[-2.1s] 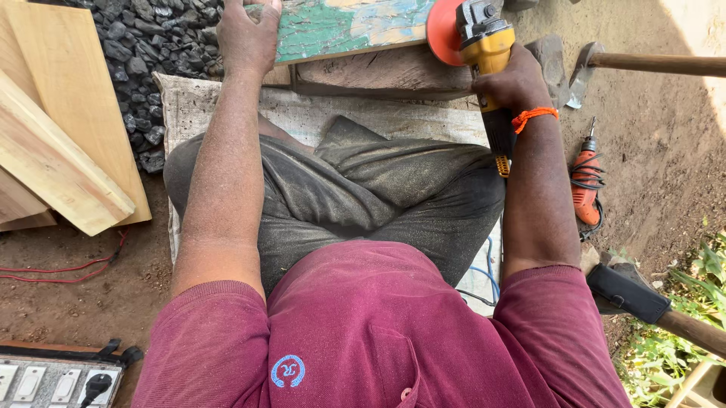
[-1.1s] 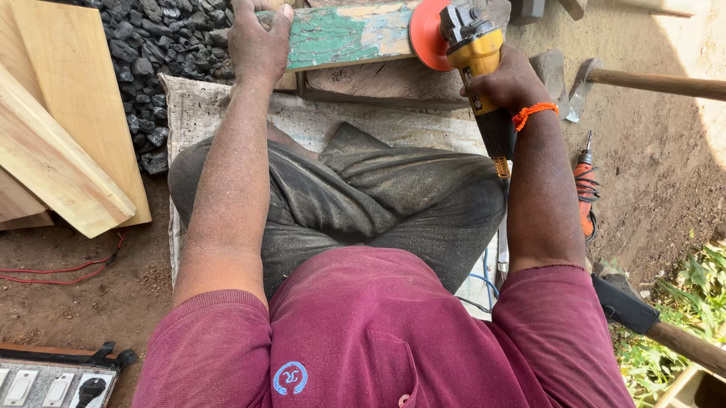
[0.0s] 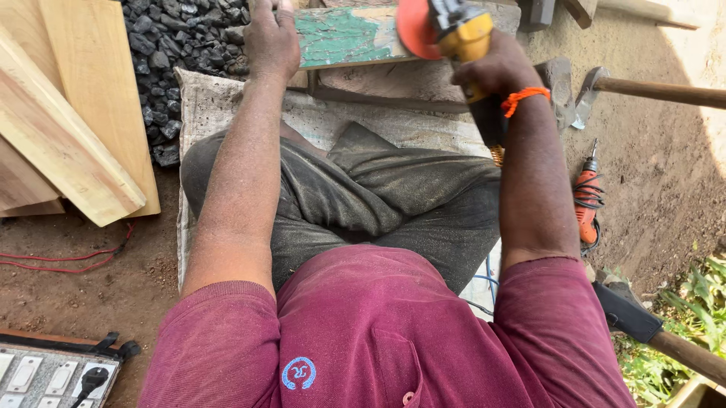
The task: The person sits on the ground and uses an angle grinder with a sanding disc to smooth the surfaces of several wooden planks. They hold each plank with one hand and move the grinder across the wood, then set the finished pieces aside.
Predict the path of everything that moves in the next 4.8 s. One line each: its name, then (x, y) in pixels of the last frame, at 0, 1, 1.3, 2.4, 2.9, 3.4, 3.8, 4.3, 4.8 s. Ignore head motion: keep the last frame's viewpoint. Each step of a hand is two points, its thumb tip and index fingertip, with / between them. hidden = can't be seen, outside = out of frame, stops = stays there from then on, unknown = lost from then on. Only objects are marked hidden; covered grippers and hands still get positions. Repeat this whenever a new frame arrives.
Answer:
yellow angle grinder with orange sanding disc: (468, 54) (461, 54) (477, 60) (488, 54) (502, 81) (487, 85) (450, 76) (422, 71) (406, 38)
wooden plank with peeling green paint: (369, 35) (365, 33) (370, 31) (367, 34) (367, 31) (363, 31) (368, 33) (341, 32) (327, 32)
left hand: (281, 6)/(280, 10) (283, 7)/(282, 7) (285, 6)/(283, 4) (279, 4)/(279, 9) (279, 4)/(279, 10) (277, 4)/(280, 19) (283, 15)/(287, 24) (286, 11)/(287, 20) outside/(284, 11)
right hand: (454, 82)/(466, 52) (453, 79)/(464, 50) (458, 80)/(468, 50) (476, 77)/(484, 53) (488, 104)/(497, 76) (478, 106)/(496, 74) (445, 104)/(459, 59) (419, 102)/(430, 58) (400, 73)/(407, 29)

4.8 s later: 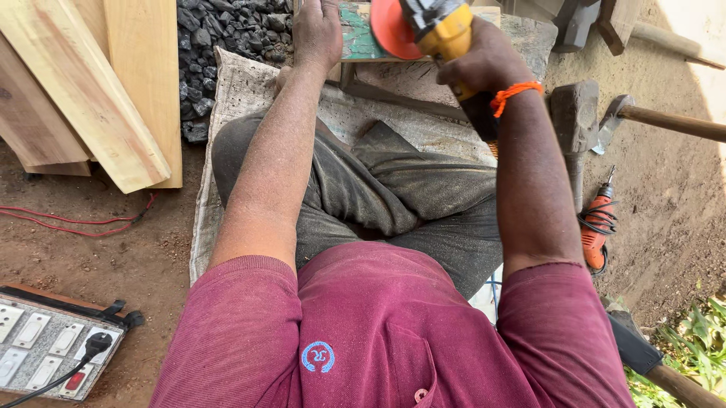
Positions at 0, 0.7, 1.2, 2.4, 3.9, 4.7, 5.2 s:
yellow angle grinder with orange sanding disc: (451, 45) (487, 58) (498, 53) (521, 65) (521, 59) (526, 75) (490, 78)
wooden plank with peeling green paint: (370, 32) (402, 31) stops
right hand: (440, 79)/(452, 37) (466, 85)/(478, 55) (474, 79)/(489, 51) (495, 84)/(506, 57) (504, 84)/(517, 59) (502, 95)/(523, 65) (477, 105)/(498, 66)

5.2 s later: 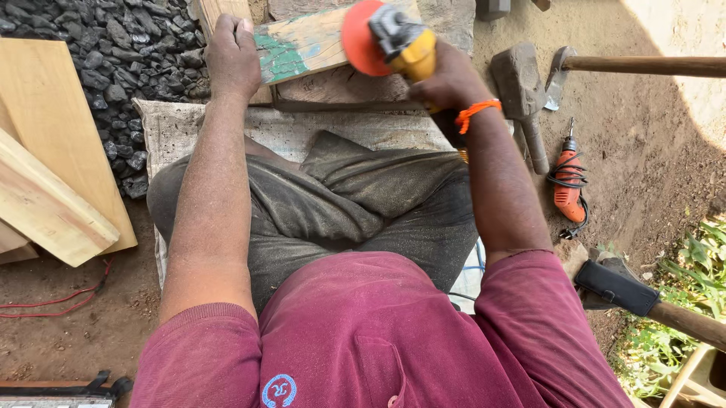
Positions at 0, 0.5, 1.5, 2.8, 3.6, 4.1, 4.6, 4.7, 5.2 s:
yellow angle grinder with orange sanding disc: (419, 66) (473, 78) (424, 76) (443, 38) (502, 117) (499, 119) (488, 113) (490, 110) (472, 98)
wooden plank with peeling green paint: (329, 41) (335, 41) (322, 43) (338, 37) (350, 42) (396, 49) (395, 48) (391, 47) (387, 47)
left hand: (244, 21)/(244, 31) (245, 23)/(244, 32) (241, 23)/(241, 31) (242, 19)/(243, 31) (244, 30)/(244, 39) (304, 20)/(295, 27) stops
right hand: (413, 95)/(424, 52) (460, 101)/(470, 72) (420, 105)/(431, 63) (432, 69)/(443, 40) (490, 126)/(495, 105) (481, 131)/(496, 107) (472, 127)/(484, 101) (471, 125)/(484, 98) (458, 118)/(477, 90)

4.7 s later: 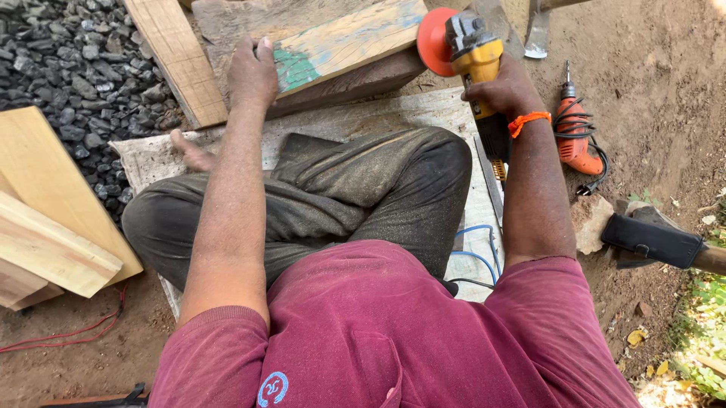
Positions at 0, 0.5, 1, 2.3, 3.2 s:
yellow angle grinder with orange sanding disc: (482, 75) (457, 67) (388, 52) (512, 79) (511, 79)
wooden plank with peeling green paint: (345, 43) (341, 44) (309, 52) (318, 55) (318, 55)
left hand: (266, 38)/(260, 50) (268, 40)/(266, 51) (272, 39)/(270, 52) (202, 128)/(170, 117) outside
right hand: (463, 96)/(474, 63) (445, 93)/(462, 56) (390, 83)/(401, 42) (507, 85)/(493, 73) (514, 85)/(493, 71)

